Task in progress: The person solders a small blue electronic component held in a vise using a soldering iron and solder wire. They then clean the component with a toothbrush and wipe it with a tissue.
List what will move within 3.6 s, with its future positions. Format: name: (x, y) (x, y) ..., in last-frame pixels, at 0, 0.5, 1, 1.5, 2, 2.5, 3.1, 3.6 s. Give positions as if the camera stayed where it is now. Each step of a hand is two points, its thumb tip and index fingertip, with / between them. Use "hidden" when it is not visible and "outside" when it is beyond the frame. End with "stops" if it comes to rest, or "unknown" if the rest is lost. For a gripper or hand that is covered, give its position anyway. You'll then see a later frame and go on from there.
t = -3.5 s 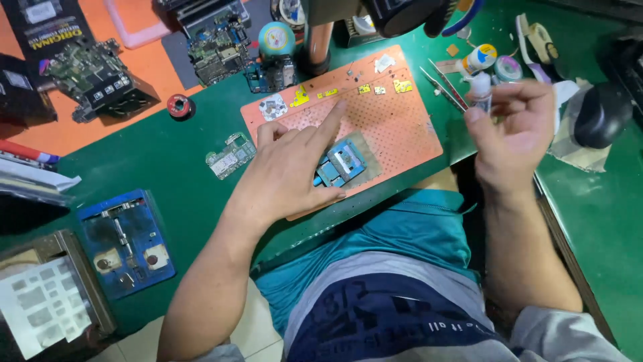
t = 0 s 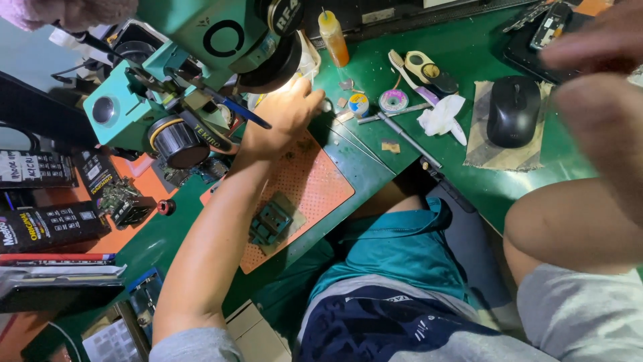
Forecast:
small clear bottle with white cap: (325, 105) (320, 98) (341, 112) (304, 94) stops
small light-blue vise holding a chip: (269, 224) (269, 224) (269, 224) (269, 224) (269, 224) (269, 224) (269, 224) (250, 248)
left hand: (321, 102)/(313, 108) (320, 106)/(306, 90) (324, 111)/(335, 109) (308, 102)/(301, 95) (313, 110)/(295, 117) (330, 119)/(313, 92) (326, 129)/(321, 116) (255, 206)/(254, 215)
right hand: (592, 85)/(614, 79) (453, 158)/(454, 73) (467, 181)/(462, 93) (493, 175)/(493, 80) (499, 183)/(489, 86) (490, 180)/(488, 92) (477, 191)/(467, 101) (497, 160)/(493, 89)

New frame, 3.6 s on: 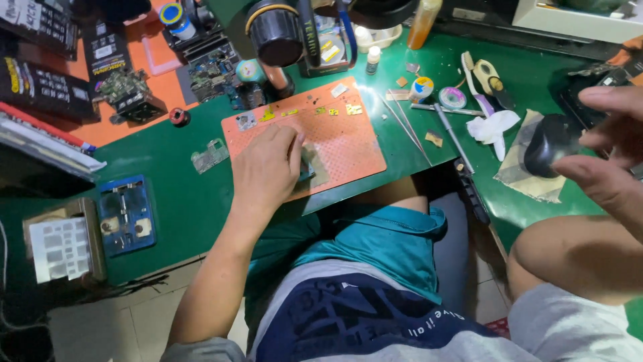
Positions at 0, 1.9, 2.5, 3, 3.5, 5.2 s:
small light-blue vise holding a chip: (303, 167) (252, 163) (268, 162) (267, 157) (268, 157) (289, 167)
green-handled soldering iron: hidden hidden (357, 162) (335, 171) (318, 183) (362, 162)
left hand: (298, 138)/(291, 148) (255, 167)/(237, 143) (289, 183)/(249, 144) (281, 178)/(246, 143) (272, 177)/(244, 140) (249, 154)/(206, 121)
right hand: (557, 167)/(584, 100) (482, 80)/(480, 58) (349, 164)/(345, 155) (330, 177)/(331, 167) (315, 191)/(315, 178) (359, 165)/(362, 150)

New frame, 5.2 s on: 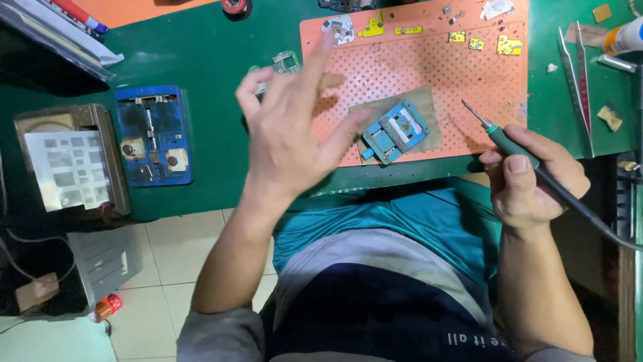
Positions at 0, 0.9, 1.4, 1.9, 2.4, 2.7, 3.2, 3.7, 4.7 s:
green-handled soldering iron: (512, 148) (521, 154) (492, 145) (483, 133) (442, 131) (486, 142) (461, 164) (452, 171) (454, 171)
blue and yellow solder wire spool: hidden hidden (404, 154) (361, 142) (343, 138) (352, 133) (354, 133) (347, 135) (354, 130)
right hand: (514, 154)/(512, 127) (516, 163)/(514, 128) (432, 163)/(464, 154) (420, 157)/(453, 134) (385, 170)/(418, 131) (464, 158)/(473, 132) (451, 170)/(455, 151) (441, 171)/(448, 157) (446, 173)/(450, 159)

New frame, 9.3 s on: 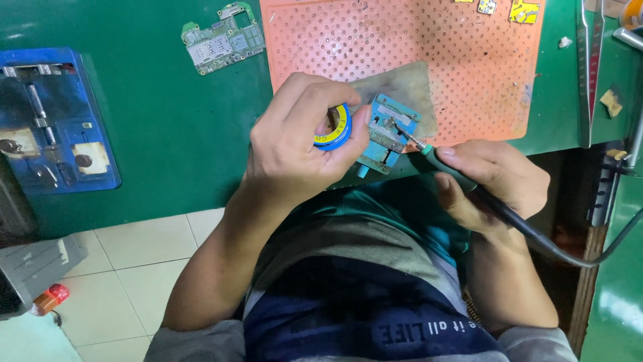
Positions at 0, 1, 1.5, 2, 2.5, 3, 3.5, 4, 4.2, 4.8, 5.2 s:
small light-blue vise holding a chip: (387, 134) (387, 134) (387, 134) (387, 134) (389, 136) (388, 120) (387, 119) (380, 120) stops
green-handled soldering iron: (453, 171) (451, 169) (451, 170) (477, 173) (483, 175) (465, 174) (459, 173) (443, 183) (435, 181) stops
blue and yellow solder wire spool: (332, 127) (330, 126) (330, 126) (247, 118) (228, 109) stops
left hand: (364, 105)/(356, 106) (365, 103)/(353, 104) (364, 104)/(355, 103) (277, 104)/(254, 84) (409, 172)/(362, 110) (354, 126)/(378, 92) (357, 128)/(372, 93) (378, 140)/(361, 97) (372, 140)/(360, 94) (377, 138)/(357, 94) (377, 138)/(357, 94)
right hand: (442, 174)/(446, 157) (437, 172)/(442, 155) (437, 173)/(442, 156) (459, 175)/(474, 161) (471, 188)/(482, 162) (451, 182)/(464, 165) (446, 179)/(460, 163) (429, 184)/(437, 179) (426, 184)/(429, 179) stops

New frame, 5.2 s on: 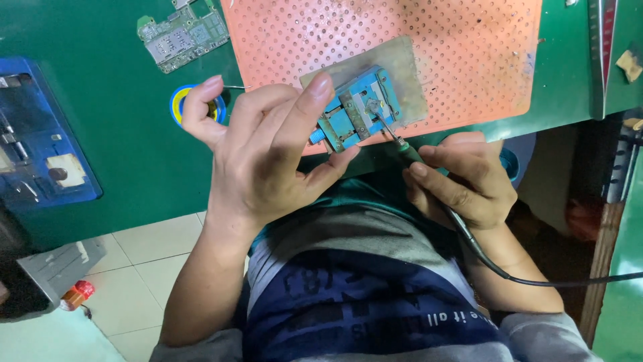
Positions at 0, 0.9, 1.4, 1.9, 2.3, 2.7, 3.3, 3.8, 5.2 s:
small light-blue vise holding a chip: (357, 110) (359, 104) (360, 104) (359, 105) (361, 105) (360, 108) (359, 108) (359, 112) (363, 131)
green-handled soldering iron: (422, 170) (446, 162) (443, 163) (435, 162) (433, 162) (431, 166) (428, 160) (439, 163) (435, 179)
left hand: (356, 128)/(320, 84) (340, 127)/(326, 86) (339, 125)/(327, 85) (342, 128)/(326, 86) (342, 128)/(325, 87) (355, 132)/(323, 91) (352, 132)/(325, 88) (361, 141)/(324, 89) (381, 160)/(332, 122)
right hand: (412, 171)/(418, 169) (432, 168)/(446, 146) (429, 165)/(441, 150) (424, 166)/(435, 152) (421, 165)/(433, 151) (417, 170)/(426, 163) (416, 163)/(422, 162) (425, 170)/(437, 156) (421, 186)/(434, 168)

